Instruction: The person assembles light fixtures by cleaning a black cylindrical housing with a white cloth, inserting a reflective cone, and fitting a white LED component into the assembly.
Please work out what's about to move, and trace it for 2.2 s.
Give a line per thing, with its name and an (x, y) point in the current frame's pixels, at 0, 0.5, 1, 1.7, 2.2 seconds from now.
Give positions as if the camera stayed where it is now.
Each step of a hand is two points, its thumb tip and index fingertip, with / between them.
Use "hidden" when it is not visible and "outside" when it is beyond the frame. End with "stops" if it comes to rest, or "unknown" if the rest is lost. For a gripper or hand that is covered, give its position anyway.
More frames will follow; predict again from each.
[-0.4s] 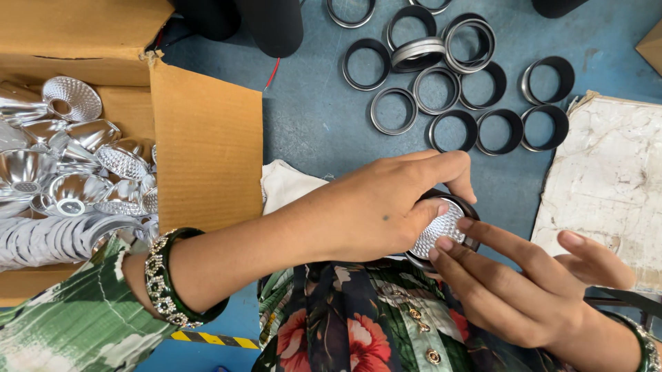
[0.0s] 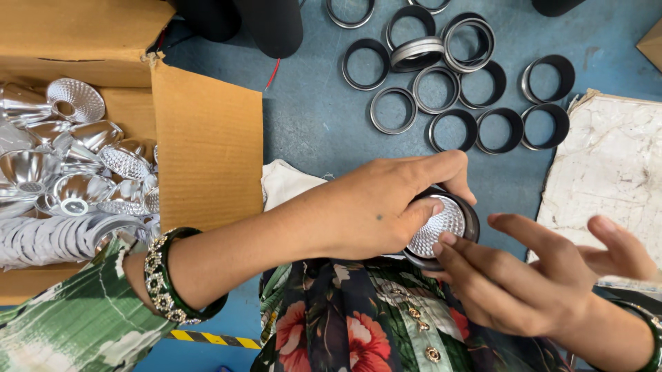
black round housing with silver reflector cone: (440, 228) (444, 232) hidden hidden (454, 218)
left hand: (436, 210)/(458, 192) (441, 239)/(446, 227) (423, 250)/(431, 236) (431, 239)/(429, 228) (419, 241)/(417, 234)
right hand: (451, 264)/(448, 248) (443, 263)/(448, 250) (448, 245)/(493, 221) (418, 251)/(471, 182) (413, 241)/(450, 179)

